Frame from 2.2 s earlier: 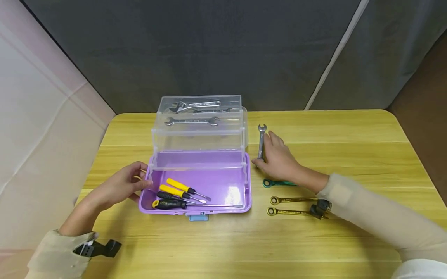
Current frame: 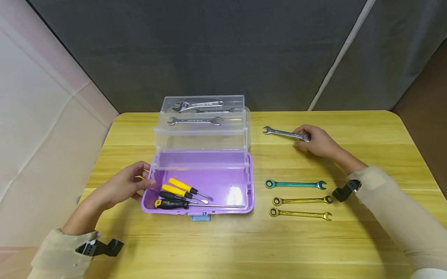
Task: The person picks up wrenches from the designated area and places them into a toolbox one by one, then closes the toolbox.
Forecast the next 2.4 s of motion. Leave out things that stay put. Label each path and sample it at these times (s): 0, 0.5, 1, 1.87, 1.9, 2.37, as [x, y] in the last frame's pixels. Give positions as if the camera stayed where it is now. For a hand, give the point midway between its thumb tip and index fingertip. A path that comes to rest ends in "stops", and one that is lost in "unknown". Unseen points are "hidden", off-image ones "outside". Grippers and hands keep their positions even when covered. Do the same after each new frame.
silver open-end wrench: [287, 134] [288, 133] [290, 125] [265, 110] [263, 111] hidden
right hand: [285, 138] [284, 134] [288, 127] [265, 112] [262, 112] unknown

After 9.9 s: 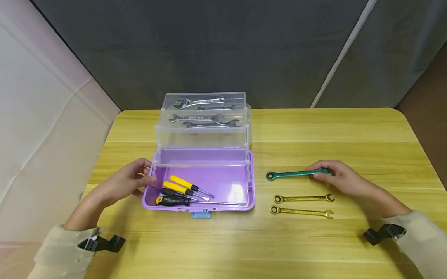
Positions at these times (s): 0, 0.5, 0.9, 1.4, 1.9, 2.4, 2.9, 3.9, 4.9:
green ratchet wrench: [300, 173] [300, 168] [298, 156] [274, 150] [244, 141] [219, 140] [212, 142] [205, 139] [206, 139]
right hand: [299, 173] [301, 167] [302, 158] [277, 152] [245, 143] [220, 140] [211, 143] [215, 149] [224, 151]

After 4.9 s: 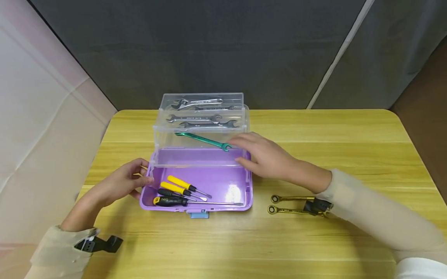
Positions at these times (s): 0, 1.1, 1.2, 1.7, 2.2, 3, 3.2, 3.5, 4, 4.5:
gold ratchet wrench: [300, 198] [300, 198] [300, 198] [300, 198] [302, 197] [305, 189] [305, 187] [304, 186] [301, 171] [280, 158]
right hand: [222, 151] [280, 183] [284, 185] [299, 189] [306, 197] [304, 186] [303, 184] [301, 184] [301, 171] [281, 157]

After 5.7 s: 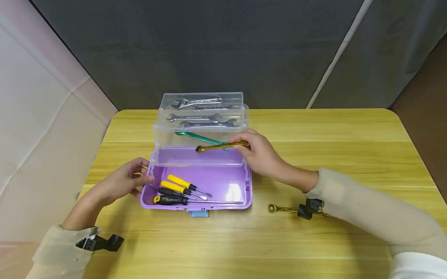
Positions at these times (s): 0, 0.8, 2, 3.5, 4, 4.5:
gold ratchet wrench: [223, 146] [200, 144] [193, 146] stops
gold ratchet wrench: [296, 210] [296, 210] [296, 210] [296, 210] [296, 210] [299, 201]
right hand: [221, 145] [209, 143] [207, 147] [278, 188] [294, 199] [301, 199]

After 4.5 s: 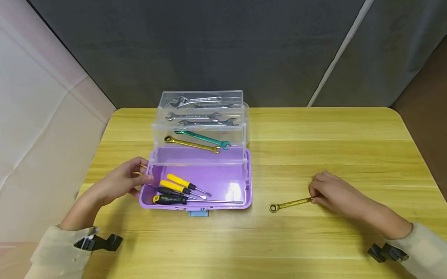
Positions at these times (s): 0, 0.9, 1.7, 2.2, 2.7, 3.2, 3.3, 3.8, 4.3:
gold ratchet wrench: [299, 201] [299, 193] [300, 187] [297, 172] [280, 159] [254, 149] [249, 148] [227, 147] [212, 149]
right hand: [301, 199] [298, 189] [298, 183] [298, 169] [283, 159] [257, 149] [252, 148] [226, 146] [211, 148]

